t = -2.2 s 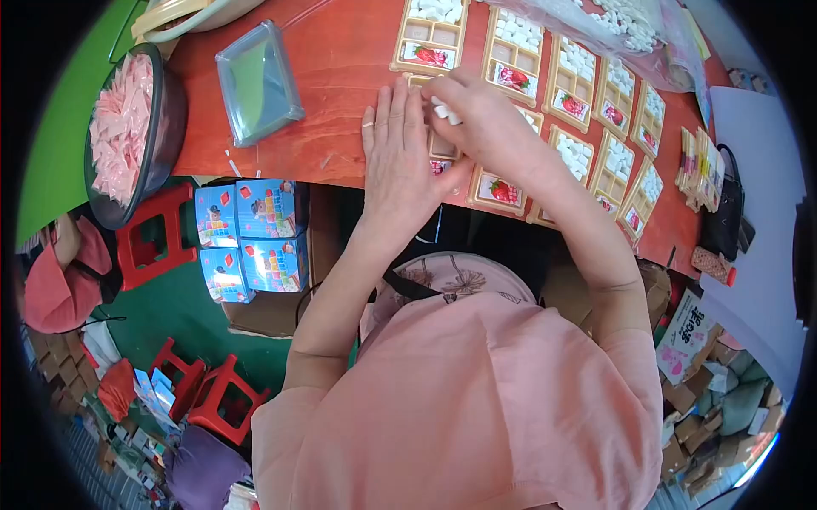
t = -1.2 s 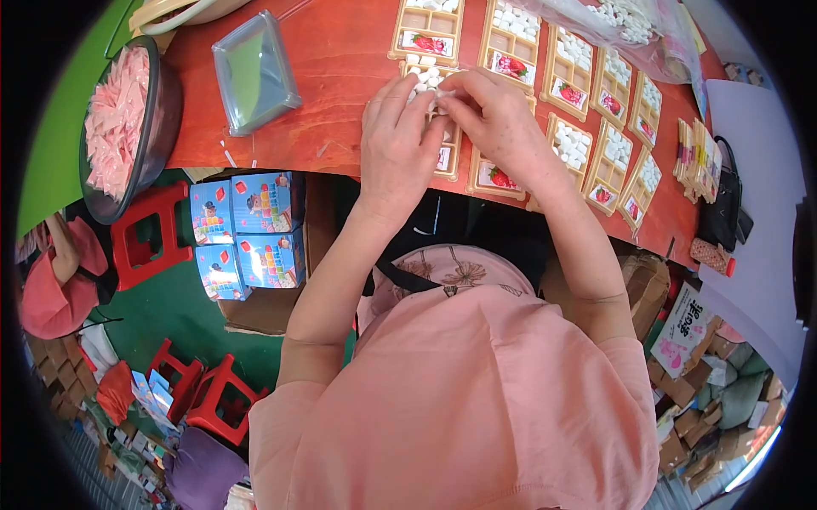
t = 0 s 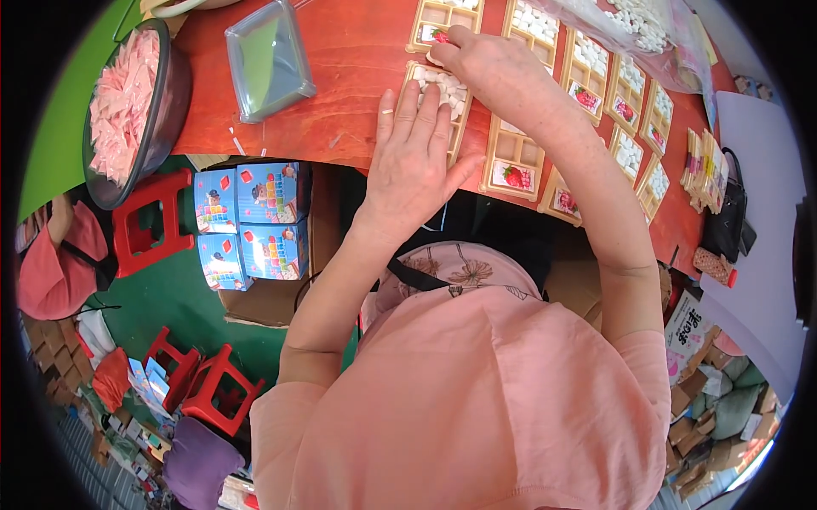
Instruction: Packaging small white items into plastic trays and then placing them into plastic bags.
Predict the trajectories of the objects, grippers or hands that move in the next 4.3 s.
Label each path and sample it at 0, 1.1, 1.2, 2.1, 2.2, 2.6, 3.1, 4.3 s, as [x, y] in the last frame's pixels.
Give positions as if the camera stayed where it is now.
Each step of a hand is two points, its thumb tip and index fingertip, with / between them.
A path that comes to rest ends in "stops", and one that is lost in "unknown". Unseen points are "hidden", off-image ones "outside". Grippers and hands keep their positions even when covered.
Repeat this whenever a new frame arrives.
beige tray of white candies: [434, 112] [424, 131] stops
handful of white candies: [440, 87] hidden hidden [428, 98] stops
left hand: [473, 155]/[447, 106] [436, 83]/[434, 70] [432, 81]/[430, 69] [434, 140]/[423, 138] [426, 130]/[419, 132] [358, 83]/[367, 80] [423, 109]/[418, 97] [397, 111]/[389, 105]
right hand: [464, 66]/[439, 47] [570, 38]/[542, 35] [571, 41]/[542, 37] [490, 92]/[495, 88] [490, 88]/[494, 85] [487, 85]/[488, 76] [483, 98]/[462, 92] [391, 71]/[380, 72]

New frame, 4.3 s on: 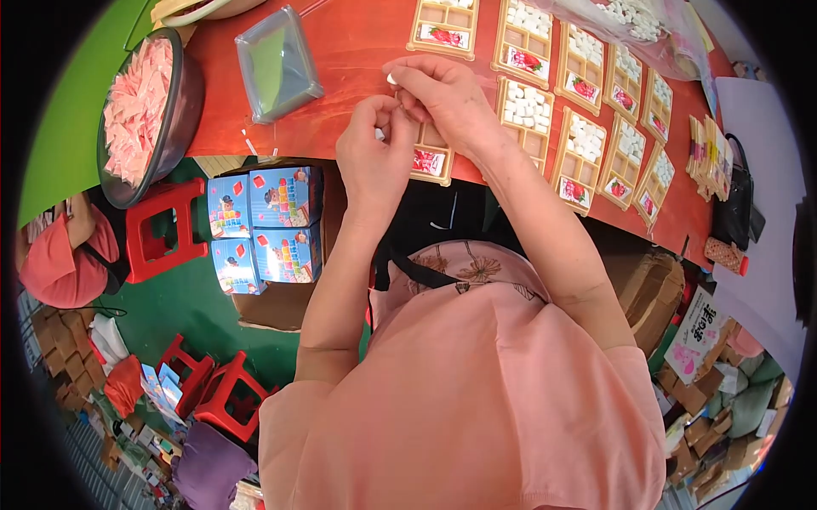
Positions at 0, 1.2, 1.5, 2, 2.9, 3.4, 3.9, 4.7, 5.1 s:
stack of clear plastic lids: [278, 64] [278, 64] [278, 64] [275, 77] [245, 70] [248, 66] [248, 66] [242, 65] [258, 61]
clear plastic lid: hidden [329, 4] [329, 4] [329, 4] [349, 17] [414, 93] [428, 134] [423, 121] [430, 110]
left hand: [402, 109]/[394, 104] [517, 46]/[524, 32] [319, 112]/[298, 96] [262, 112]/[265, 105] [242, 95]/[237, 101] [404, 130]/[387, 107] [418, 142]/[396, 117] [288, 76]/[244, 83] [308, 92]/[283, 80]
right hand: [395, 71]/[384, 73] outside outside [305, 78]/[316, 51] [340, 22]/outside [450, 96]/[452, 73] [443, 146]/[455, 115] [396, 106]/[387, 73] [371, 82]/[370, 50]

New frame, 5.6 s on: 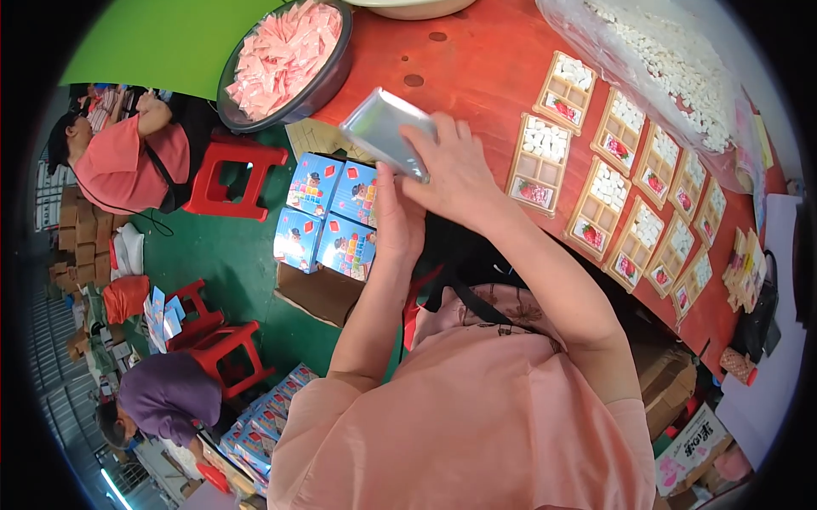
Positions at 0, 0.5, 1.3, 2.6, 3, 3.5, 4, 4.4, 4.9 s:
stack of clear plastic lids: [393, 134] [476, 208] [582, 220] [577, 217] [563, 194] [577, 205] [577, 218] [577, 226] [575, 230]
clear plastic lid: hidden hidden hidden [597, 236] [611, 221] [619, 198] [608, 213] [608, 225] [605, 229]
left hand: [383, 165]/[405, 158] [489, 251]/[482, 187] [595, 254]/[601, 208] [590, 249]/[594, 217] [586, 216]/[578, 188] [598, 239]/[588, 199] [593, 264]/[601, 245] [593, 271]/[601, 251] [586, 282]/[598, 251]
right hand: [408, 183]/[413, 129] [501, 282]/[493, 247] [593, 276]/[584, 264] [597, 266]/[591, 268] [634, 237]/[629, 235] [616, 253]/[645, 211] [588, 255]/[578, 248] [587, 261]/[576, 255] [586, 260]/[572, 261]

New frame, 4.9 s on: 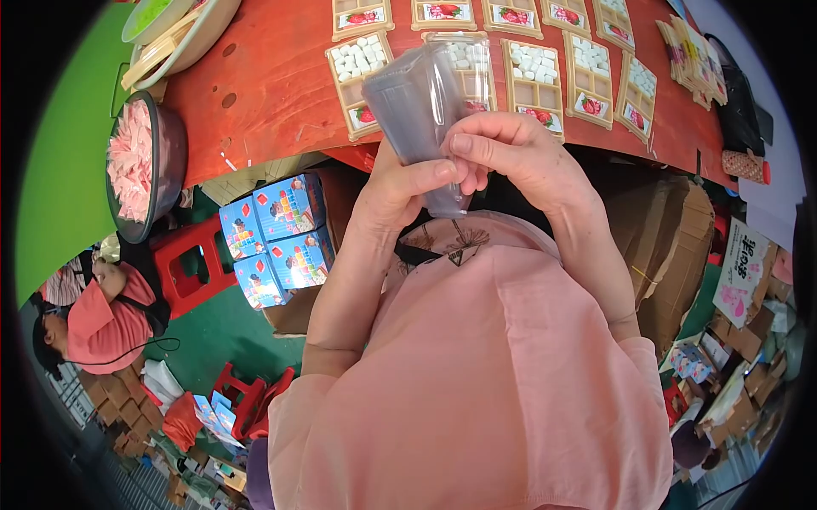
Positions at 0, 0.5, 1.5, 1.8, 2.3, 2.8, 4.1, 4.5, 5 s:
stack of clear plastic lids: [416, 121] [421, 113] [247, 96] stops
clear plastic lid: [457, 96] [456, 90] [452, 105] [483, 85] [499, 95] [495, 93] [480, 85] [475, 81] [458, 82]
clear plastic lid: hidden hidden hidden hidden hidden hidden [475, 111] [467, 106] [394, 104]
left hand: [455, 168]/[472, 124] [468, 168]/[462, 116] [209, 116]/[200, 121] [451, 130]/[456, 96] [449, 121]/[473, 95] [470, 133]/[470, 102] [490, 151]/[454, 91] [493, 145]/[456, 89] [429, 140]/[396, 98]
right hand: [456, 143]/[446, 153] [451, 124]/[450, 129] [473, 114]/[483, 116] [465, 118]/[461, 125] [485, 114]/[467, 125] [479, 123]/[468, 131] [503, 84]/[507, 77] [494, 79]/[499, 61] [445, 77]/[447, 45]

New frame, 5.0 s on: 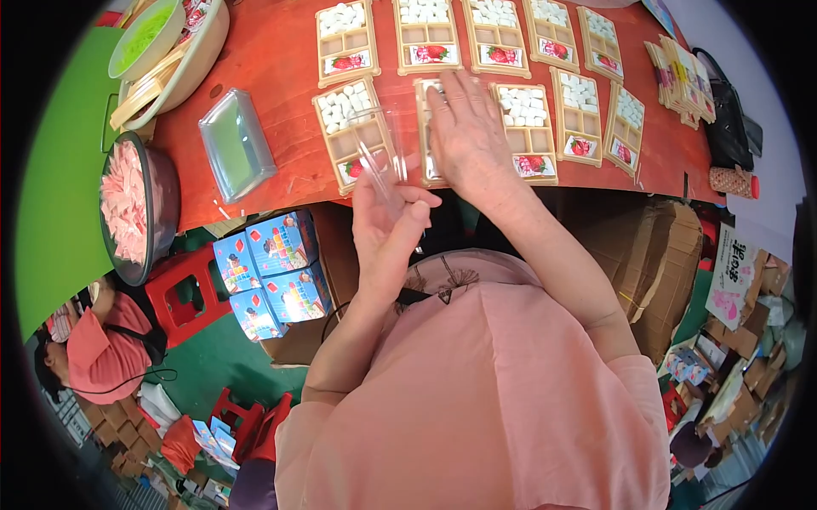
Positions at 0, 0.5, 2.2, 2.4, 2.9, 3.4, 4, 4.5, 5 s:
beige tray of white candies: [447, 130] [417, 132] stops
beige tray of white candies: [526, 133] [526, 133] [526, 133] [526, 133] [526, 133] [525, 134] [519, 137] [502, 123] [509, 119]
clear plastic lid: [447, 130] [417, 132] stops
clear plastic lid: [383, 159] [392, 155] [591, 155] [587, 166] [567, 167] [565, 157] [520, 140] [502, 123] [508, 126]
left hand: [418, 198]/[385, 150] [359, 166]/[404, 132] [486, 105]/[490, 93] [502, 114]/[504, 102] [500, 110]/[497, 104] [494, 126]/[505, 103] [520, 190]/[517, 158] [492, 205]/[493, 180] [223, 189]/[227, 183]
right hand: [434, 122]/[435, 88] [429, 121]/[415, 90] [606, 121]/[600, 96] [607, 129]/[600, 104] [584, 128]/[577, 107] [585, 119]/[577, 96] [529, 123]/[539, 102] [510, 120]/[500, 85] [304, 138]/[285, 110]

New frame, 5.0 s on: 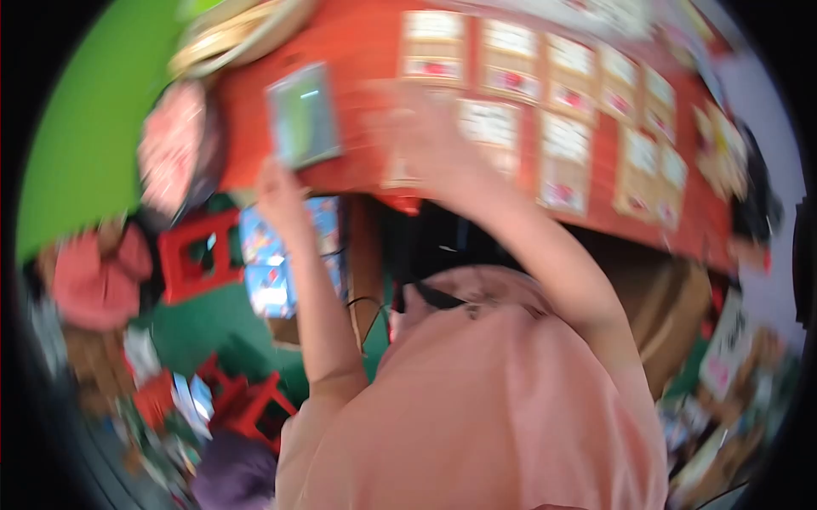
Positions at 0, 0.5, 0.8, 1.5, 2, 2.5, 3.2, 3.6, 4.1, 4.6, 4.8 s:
stack of clear plastic lids: [304, 115] [283, 124] [269, 150] [535, 183] [582, 211] stops
left hand: [272, 164]/[274, 159] [238, 178]/[266, 165] [244, 175]/[267, 148] [519, 178]/[530, 142] [585, 207]/[586, 193] [587, 206]/[586, 195] [589, 212]/[583, 198] stops
right hand: [376, 134]/[361, 102] [281, 189]/[295, 135] [292, 208]/[297, 152] [636, 210]/[642, 193] [632, 192]/[633, 189] [631, 198]/[635, 194] [620, 208]/[630, 191] [637, 203]/[640, 195] [642, 205]/[643, 202] [645, 210]/[645, 203] [654, 207]/[653, 198]

